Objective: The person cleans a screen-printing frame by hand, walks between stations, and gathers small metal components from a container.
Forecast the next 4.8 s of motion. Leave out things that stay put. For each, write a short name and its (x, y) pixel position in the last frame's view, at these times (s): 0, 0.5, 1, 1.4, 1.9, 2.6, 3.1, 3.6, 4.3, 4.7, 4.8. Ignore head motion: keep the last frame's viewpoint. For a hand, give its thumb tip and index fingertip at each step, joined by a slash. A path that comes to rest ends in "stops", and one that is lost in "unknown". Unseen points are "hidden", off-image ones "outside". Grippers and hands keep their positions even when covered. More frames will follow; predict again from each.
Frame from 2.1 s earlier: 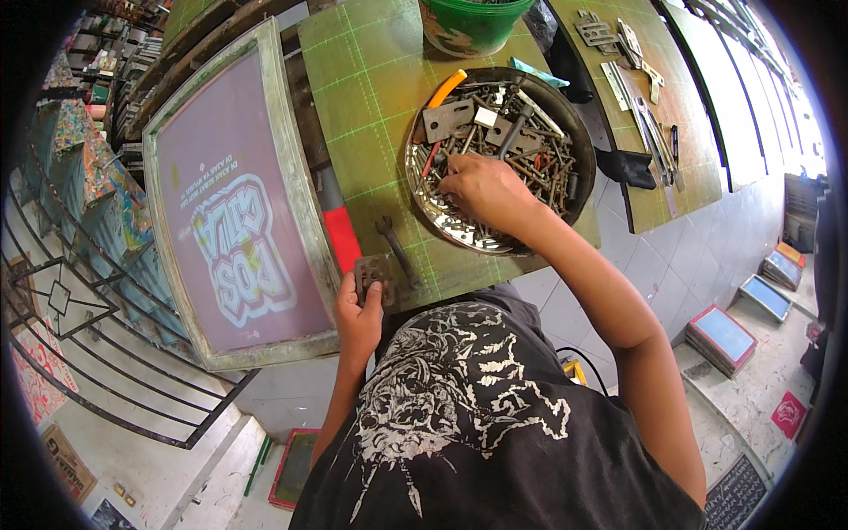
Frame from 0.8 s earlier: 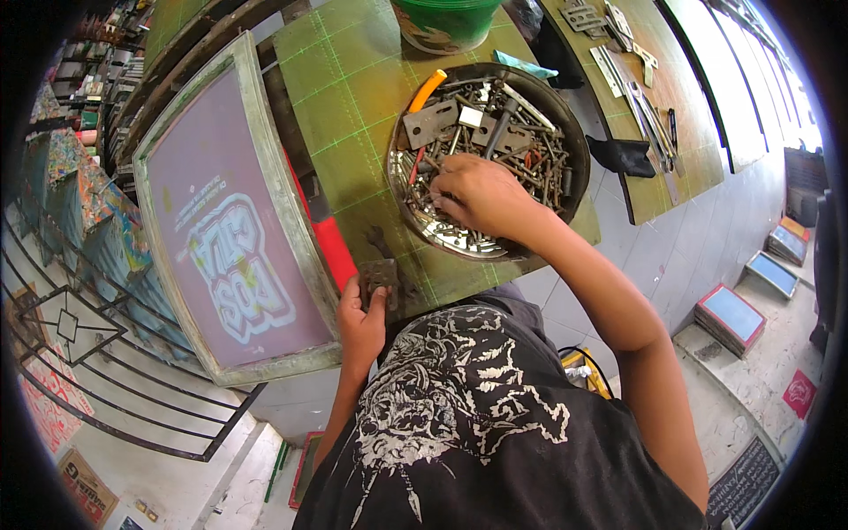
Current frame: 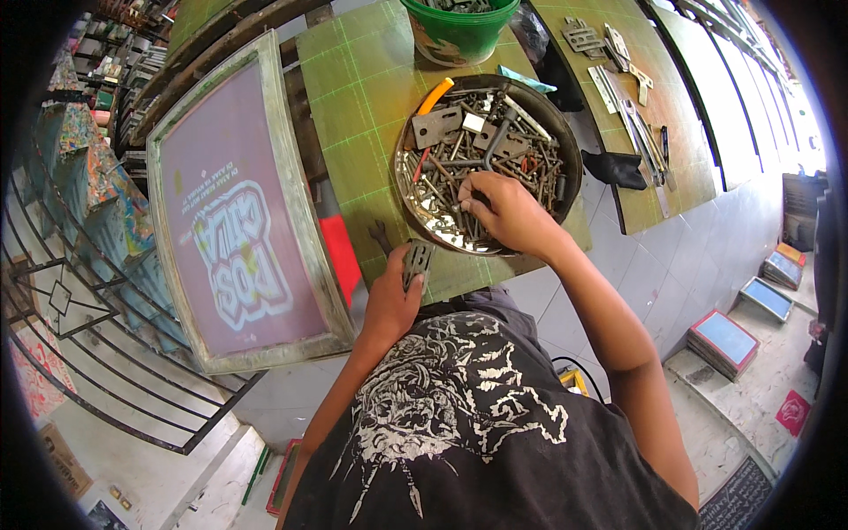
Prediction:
slotted metal bracket: (416, 262) (426, 265) (412, 282) (401, 296) (385, 316) hidden hidden hidden hidden hidden hidden
small metal screw: (464, 205) (476, 222) (451, 267) (400, 293) (297, 342) (180, 199) hidden hidden hidden hidden hidden
left hand: (419, 278)/(405, 247) (424, 276)/(417, 255) (430, 266)/(433, 266) (371, 321)/(378, 318) (287, 424)/(287, 421) (259, 407)/(259, 406) (279, 391)/(281, 391) (288, 391)/(291, 390) (266, 387)/(271, 386) (258, 384)/(264, 384) (252, 382)/(258, 383)
right hand: (472, 206)/(471, 198) (480, 228)/(475, 208) (468, 269)/(453, 246) (403, 284)/(401, 288) (301, 347)/(303, 344) (178, 198)/(182, 192) (151, 131)/(153, 127) (164, 120)/(168, 117) (196, 87)/(200, 86) (215, 71)/(220, 70) (215, 72)/(220, 70)

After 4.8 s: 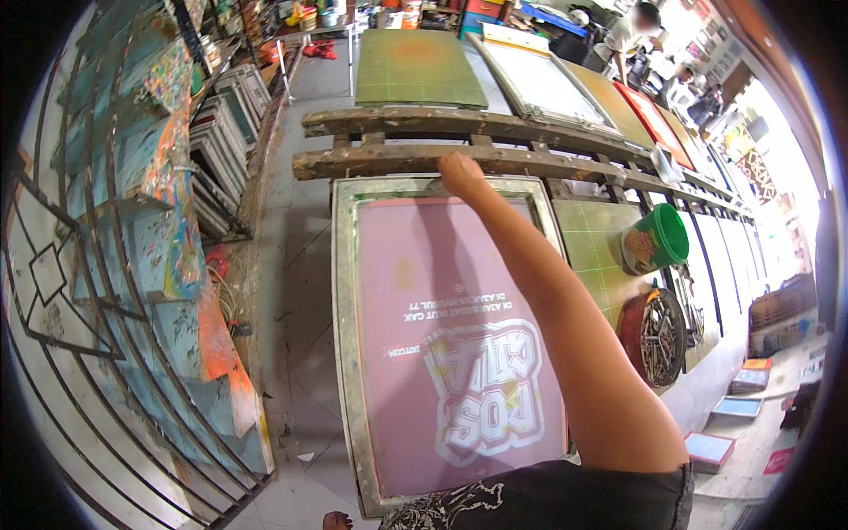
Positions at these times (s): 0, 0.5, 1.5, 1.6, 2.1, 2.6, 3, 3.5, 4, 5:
left hand: (338, 514)/(343, 514) (244, 429)/(249, 435) (335, 181)/(333, 176) (336, 180)/(334, 176) (330, 180)/(325, 179) (337, 180)/(332, 179) (335, 179)/(327, 183) (352, 177)/(344, 182) (362, 177)/(356, 180) (430, 175)/(422, 177)
right hand: (448, 171)/(448, 172) (512, 245)/(522, 219) (532, 268)/(549, 243) (532, 268)/(549, 242) (530, 269)/(546, 245) stops

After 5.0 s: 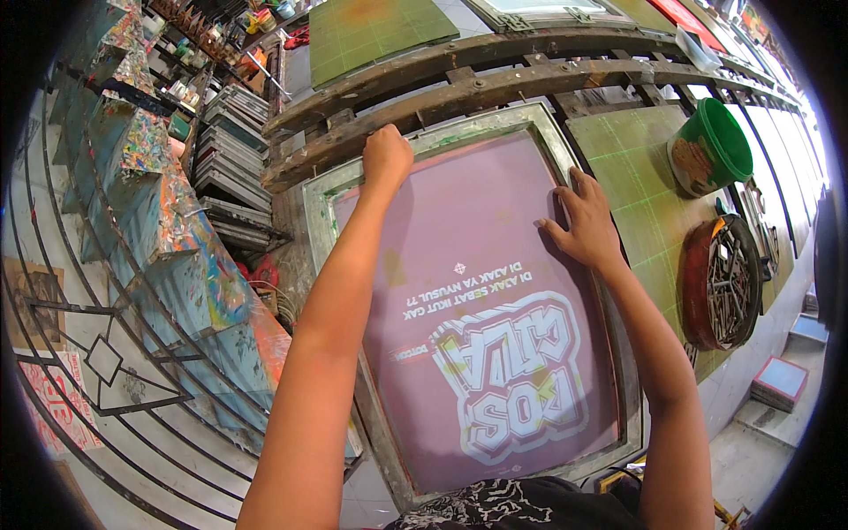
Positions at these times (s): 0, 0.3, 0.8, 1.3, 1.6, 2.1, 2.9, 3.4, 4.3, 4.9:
slotted metal bracket: hidden hidden (688, 367) (688, 367) (688, 367) (688, 367) (676, 358) (635, 451) (410, 136) (402, 141)
left hand: (404, 138)/(398, 143) (408, 140)/(400, 141) (511, 405)/(553, 380) unknown
right hand: (547, 222)/(562, 190) (548, 221)/(562, 191) (543, 217)/(558, 186) (621, 330)/(636, 300) (689, 378)/(703, 354) (758, 211)/(761, 198) (675, 382)/(675, 365) (654, 446)/(649, 441) (608, 344)/(615, 314) (609, 343)/(617, 313)

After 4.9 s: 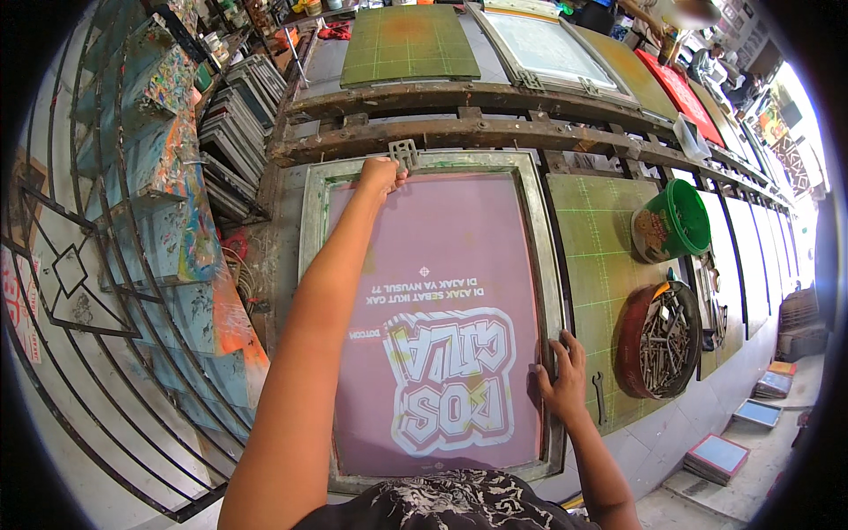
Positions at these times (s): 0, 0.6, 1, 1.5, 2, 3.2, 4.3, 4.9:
slotted metal bracket: (403, 155) (381, 137) (394, 136) (332, 188) (277, 355) (412, 147) stops
left hand: (398, 161)/(400, 164) (376, 146)/(382, 146) (415, 128)/(396, 144) (353, 190)/(341, 198) (296, 355)/(287, 359) (427, 153)/(398, 156) (427, 161)/(398, 164) (438, 161)/(390, 158)
right hand: (543, 369)/(554, 343) (542, 370)/(553, 344) (540, 373)/(554, 344) (493, 247)/(495, 235) (417, 153)/(416, 151) (449, 157)/(455, 144) (446, 156)/(452, 146) (443, 158)/(439, 142)

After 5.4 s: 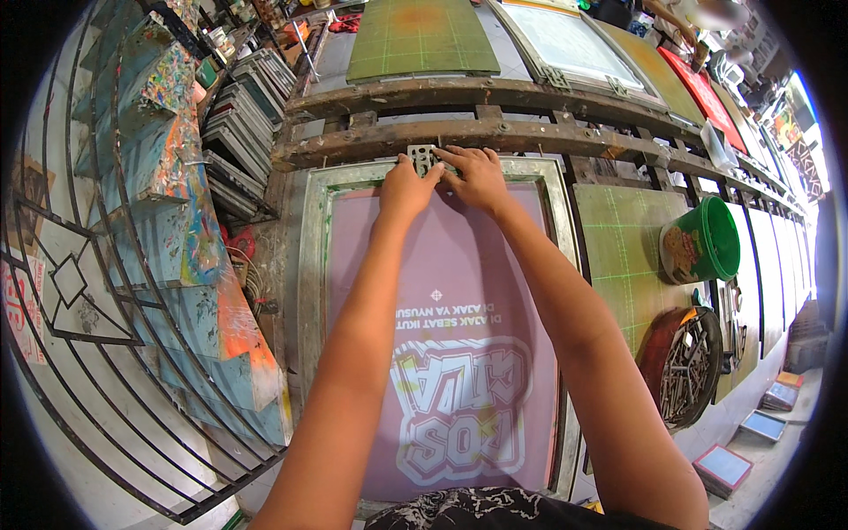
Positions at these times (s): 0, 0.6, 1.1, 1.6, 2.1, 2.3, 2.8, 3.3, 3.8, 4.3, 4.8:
left hand: (438, 168)/(394, 155) (415, 166)/(417, 164) (408, 165)/(409, 162) (406, 164)/(400, 155) (420, 174)/(400, 150) (425, 179)/(401, 147) (426, 182)/(403, 146) unknown
right hand: (441, 171)/(436, 150) (434, 183)/(436, 151) (432, 182)/(436, 151) (433, 182)/(435, 153) (437, 184)/(440, 156) (440, 178)/(442, 154) (432, 158)/(433, 153) (448, 159)/(447, 146) (452, 156)/(452, 142) stops

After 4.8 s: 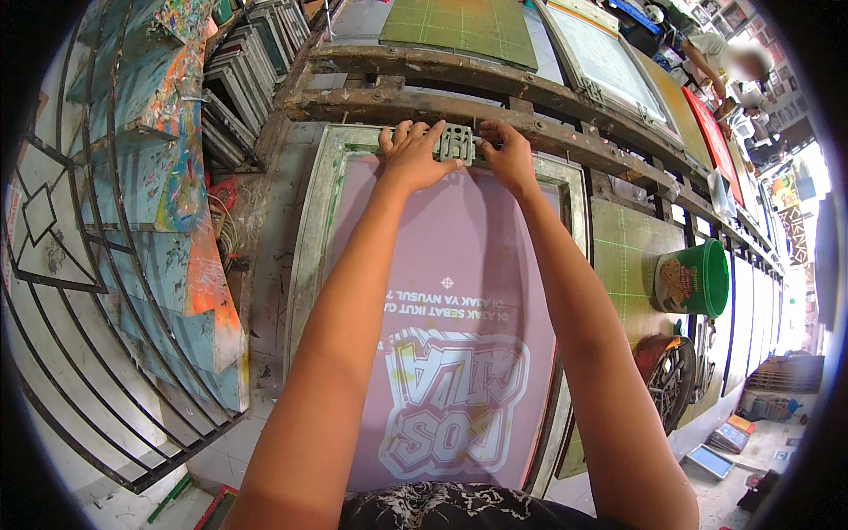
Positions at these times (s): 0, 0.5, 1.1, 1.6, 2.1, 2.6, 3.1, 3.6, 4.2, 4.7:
metal bolt: hidden hidden hidden hidden hidden hidden (670, 401) (645, 474) stops
left hand: (458, 167)/(438, 123) (444, 150)/(419, 108) (295, 401)/(290, 373) (338, 492)/(332, 471) (585, 495)/(590, 477) (639, 465)/(643, 447) (633, 465)/(638, 448) (648, 478)/(648, 471) stops
right hand: (481, 142)/(486, 126) (544, 307)/(551, 281) (529, 491)/(549, 476) (604, 478)/(613, 470) (650, 444)/(655, 439) (665, 401)/(667, 394) (667, 411)/(670, 406) (648, 476)/(648, 472) (646, 474)/(644, 472) (643, 478)/(641, 475)

